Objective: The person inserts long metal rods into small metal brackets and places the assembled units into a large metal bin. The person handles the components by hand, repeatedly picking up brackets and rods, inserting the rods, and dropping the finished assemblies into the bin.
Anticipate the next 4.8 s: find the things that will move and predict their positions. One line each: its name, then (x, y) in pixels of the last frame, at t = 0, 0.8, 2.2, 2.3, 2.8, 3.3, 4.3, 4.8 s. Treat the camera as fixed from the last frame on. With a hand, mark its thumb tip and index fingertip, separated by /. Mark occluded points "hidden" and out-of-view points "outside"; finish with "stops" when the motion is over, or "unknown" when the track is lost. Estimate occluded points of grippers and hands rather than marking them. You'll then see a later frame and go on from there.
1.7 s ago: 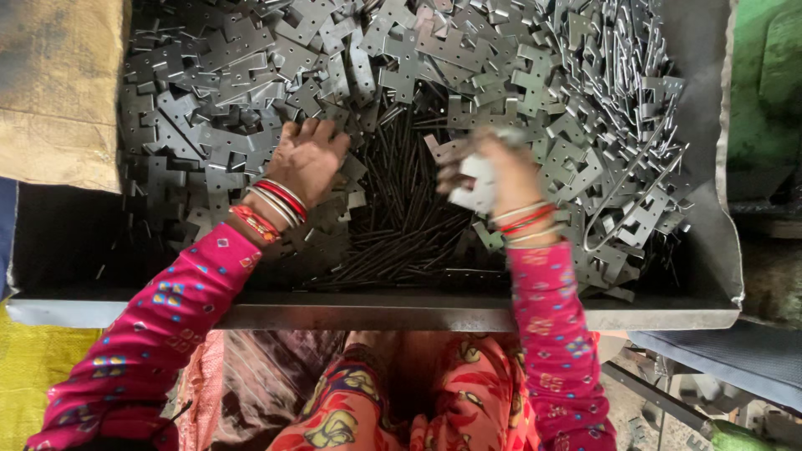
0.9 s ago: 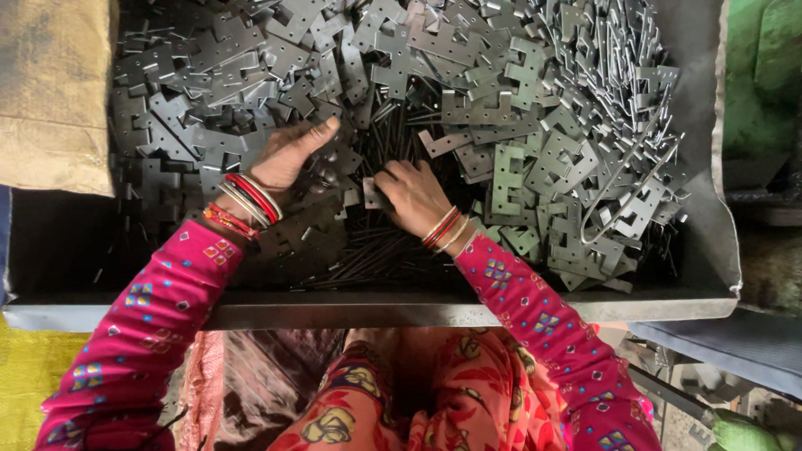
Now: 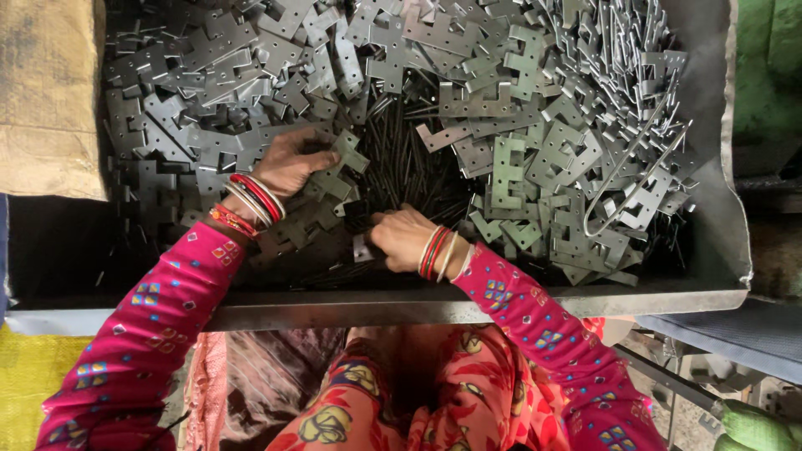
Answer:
notched steel hinge plate: (365, 246) (434, 172) hidden hidden hidden hidden hidden hidden
notched steel hinge plate: (336, 167) (365, 162) hidden hidden hidden hidden hidden hidden
notched steel hinge plate: hidden hidden (369, 208) (372, 210) (424, 173) (499, 138) hidden hidden
thin metal rod: hidden hidden hidden hidden (381, 187) (469, 148) hidden hidden
notched steel hinge plate: hidden hidden hidden hidden hidden hidden (461, 134) (549, 133)
left hand: (335, 158)/(332, 145) (365, 162)/(371, 134) outside outside (308, 212)/(308, 217) (251, 140)/(279, 130) outside (319, 229)/(319, 220)
right hand: (393, 254)/(388, 243) (423, 164)/(409, 150) (391, 216)/(386, 207) (392, 214)/(387, 206) (402, 206)/(407, 195) (477, 131)/(474, 123) (447, 172)/(453, 154) (567, 130)/(552, 111)

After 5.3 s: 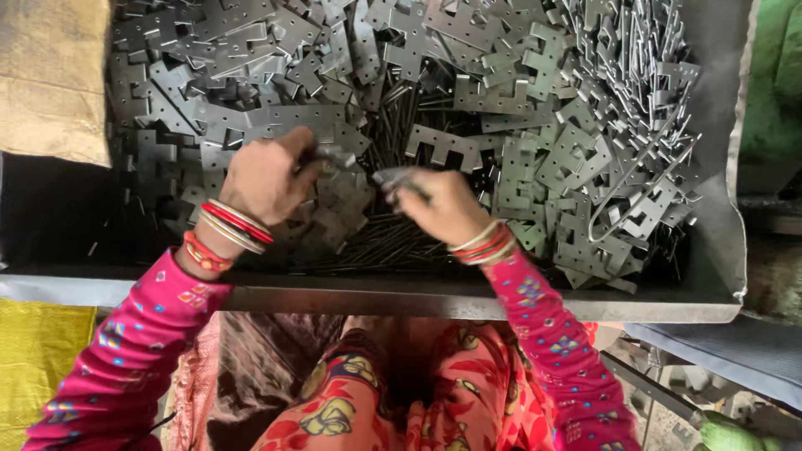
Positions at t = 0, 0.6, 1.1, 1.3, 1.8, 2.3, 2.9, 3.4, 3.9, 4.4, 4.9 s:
notched steel hinge plate: (399, 178) (493, 138) hidden hidden hidden hidden hidden hidden hidden hidden hidden
notched steel hinge plate: (328, 157) (292, 128) (318, 117) hidden hidden hidden hidden hidden hidden hidden hidden
notched steel hinge plate: (445, 145) (445, 145) (445, 145) (430, 146) (450, 121) (381, 210) (495, 155) hidden hidden hidden hidden
notched steel hinge plate: hidden hidden hidden hidden hidden hidden (286, 128) (308, 115) hidden hidden hidden
notched steel hinge plate: hidden hidden hidden hidden hidden hidden hidden hidden (458, 152) (548, 128) (367, 215)
left hand: (319, 169)/(311, 154) (288, 117)/(297, 119) (289, 160)/(287, 128) (21, 45)/outside (299, 183)/(296, 172) (351, 214)/(341, 185) (283, 115)/(295, 111) (289, 163)/(291, 115) (12, 33)/outside (320, 173)/(323, 149) (325, 139)/(311, 131)
right hand: (401, 197)/(395, 188) (463, 144)/(461, 135) (391, 173)/(394, 142) (437, 173)/(437, 139) (468, 136)/(468, 122) (393, 219)/(392, 206) (463, 153)/(451, 147) (417, 164)/(431, 141) (451, 158)/(461, 142) (547, 148)/(542, 127) (391, 217)/(374, 197)

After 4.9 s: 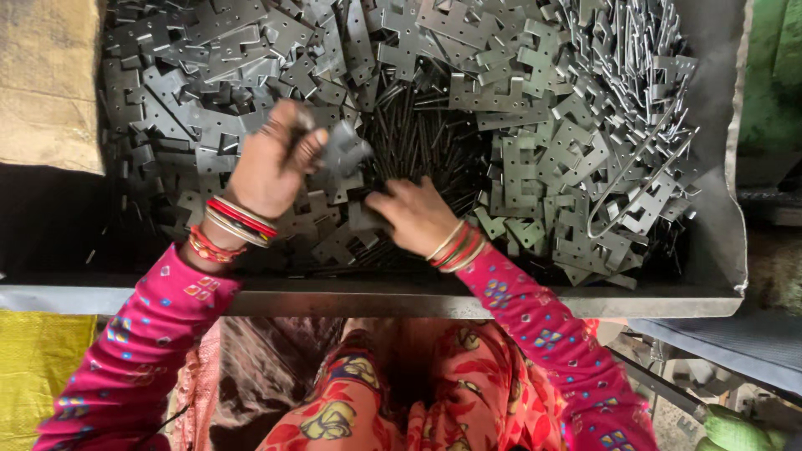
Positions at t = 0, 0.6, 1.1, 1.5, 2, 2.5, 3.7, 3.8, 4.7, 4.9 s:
notched steel hinge plate: (366, 215) (372, 224) (379, 223) (423, 175) (406, 161) hidden hidden hidden hidden hidden
notched steel hinge plate: (333, 148) (315, 142) (324, 150) (319, 147) (359, 161) (253, 83) hidden hidden hidden hidden
notched steel hinge plate: hidden hidden hidden hidden hidden hidden (513, 133) (472, 139) (545, 111) (492, 132)
notched steel hinge plate: hidden hidden hidden hidden hidden hidden hidden hidden (349, 191) (273, 122)
thin metal rod: hidden hidden hidden hidden hidden hidden hidden hidden (491, 103) (463, 154)
left hand: (323, 139)/(309, 131) (304, 124)/(293, 119) (314, 129)/(309, 130) (312, 122)/(313, 117) (374, 180)/(358, 146) (224, 143)/(231, 88) (363, 183)/(366, 171) (358, 179)/(361, 165) (348, 200)/(351, 180) (273, 92)/(285, 100)
right hand: (390, 217)/(373, 197) (401, 227)/(385, 212) (398, 234)/(388, 218) (411, 198)/(415, 191) (401, 155)/(385, 145) (456, 127)/(470, 95) (517, 116)/(504, 108) (450, 132)/(445, 130) (551, 81)/(535, 87) (486, 109)/(471, 109)

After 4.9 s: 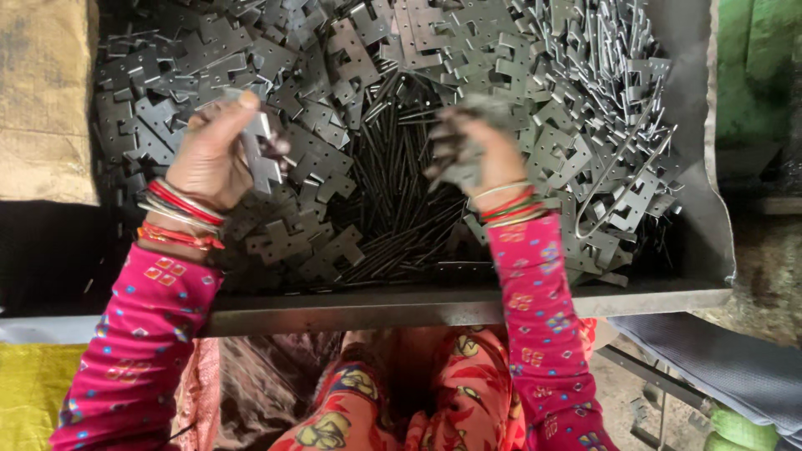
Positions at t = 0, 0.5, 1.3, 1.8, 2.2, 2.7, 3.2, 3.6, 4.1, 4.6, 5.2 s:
notched steel hinge plate: (259, 144) (297, 155) hidden hidden hidden hidden hidden hidden hidden hidden hidden
notched steel hinge plate: hidden hidden (513, 90) (485, 136) (370, 123) (353, 135) (440, 120) hidden hidden hidden hidden
notched steel hinge plate: hidden hidden hidden hidden (316, 136) (310, 123) (300, 110) (321, 153) (371, 177) hidden hidden
notched steel hinge plate: hidden hidden hidden hidden hidden hidden hidden hidden hidden (470, 105) (464, 137)
notched steel hinge plate: hidden hidden hidden hidden hidden hidden hidden hidden hidden (425, 116) (406, 158)
left hand: (257, 116)/(270, 122) (288, 169)/(302, 131) (278, 152)/(267, 130) (300, 160)/(308, 151) (291, 109)/(308, 126) (302, 124)/(302, 111) (298, 112)/(296, 96) (320, 164)/(315, 128) (360, 191)/(364, 155) (15, 109)/outside (323, 191)/(328, 176)
right hand: (466, 119)/(452, 120) (392, 148)/(401, 129) (523, 88)/(523, 84) (469, 113)/(469, 112) (373, 135)/(382, 118) (356, 156)/(366, 137) (430, 108)/(408, 102) (406, 134)/(417, 118) (452, 118)/(463, 99) (492, 82)/(505, 77) (474, 118)/(483, 120)

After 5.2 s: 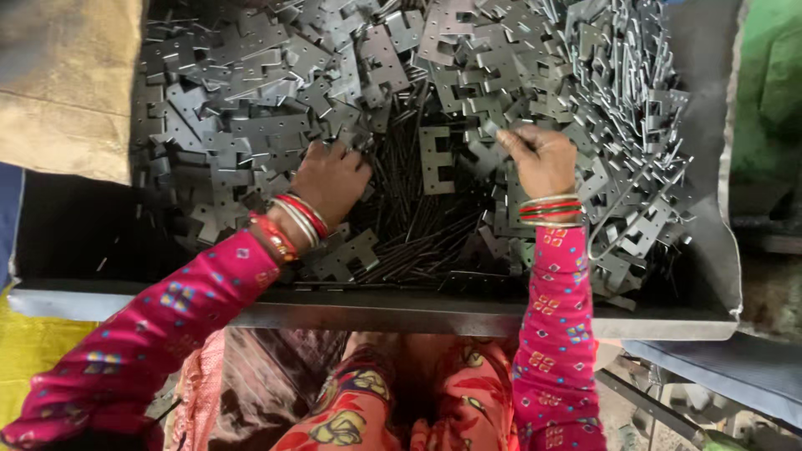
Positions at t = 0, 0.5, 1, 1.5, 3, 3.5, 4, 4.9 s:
notched steel hinge plate: (491, 148) (614, 146) (363, 109) (463, 136) hidden hidden hidden hidden
notched steel hinge plate: hidden (344, 142) (306, 101) (320, 112) hidden hidden hidden hidden
notched steel hinge plate: hidden hidden hidden hidden (496, 131) (377, 190) (520, 129) hidden
notched steel hinge plate: hidden hidden hidden hidden hidden (335, 152) (318, 110) (335, 115)
thin metal rod: hidden hidden hidden hidden hidden hidden (459, 136) (352, 138)
left hand: (349, 188)/(355, 174) (320, 126)/(327, 130) (294, 114)/(300, 97) (320, 115)/(324, 103) (335, 190)/(342, 179) (340, 148)/(337, 130) (296, 130)/(303, 90) (326, 153)/(339, 135)
right hand: (504, 130)/(512, 133) (631, 121)/(618, 101) (362, 130)/(376, 113) (470, 110)/(454, 106) (465, 128)/(463, 134) (388, 204)/(386, 189) (499, 124)/(496, 122) (450, 139)/(469, 114)

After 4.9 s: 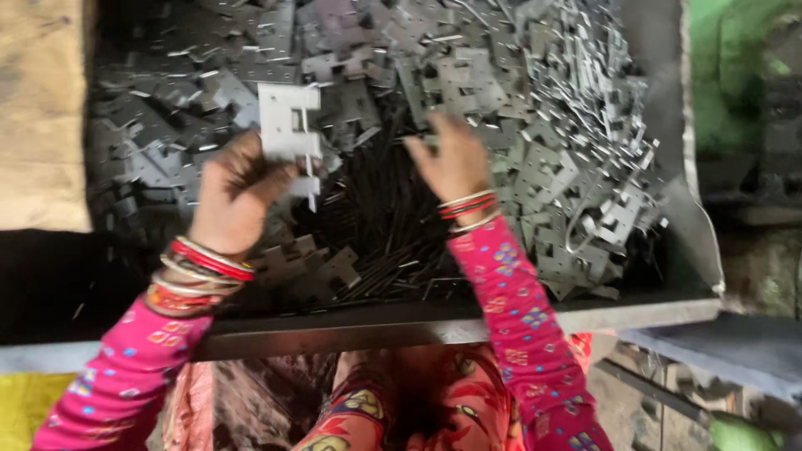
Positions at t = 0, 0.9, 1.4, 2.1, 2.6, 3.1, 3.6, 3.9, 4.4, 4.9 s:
notched steel hinge plate: hidden (457, 137) (525, 129) (375, 157) (484, 109) (371, 155) hidden hidden hidden hidden
notched steel hinge plate: hidden hidden hidden (316, 125) (302, 116) (343, 166) hidden hidden hidden hidden
notched steel hinge plate: hidden hidden hidden hidden hidden hidden hidden (491, 175) (525, 154) (394, 172)
left hand: (284, 174)/(295, 154) (308, 152)/(300, 146) (325, 158)/(328, 142) (318, 145)/(320, 121) (280, 139)/(289, 103) (352, 184)/(350, 153) outside outside (309, 159)/(313, 133) (330, 171)/(334, 143)
right hand: (416, 147)/(432, 120) (486, 126)/(483, 113) (539, 104)/(523, 100) (377, 176)/(387, 155) (465, 110)/(465, 105) (366, 168)/(365, 151) (461, 157)/(491, 147) (479, 185)/(511, 180) (546, 150)/(523, 135) (385, 187)/(403, 175)

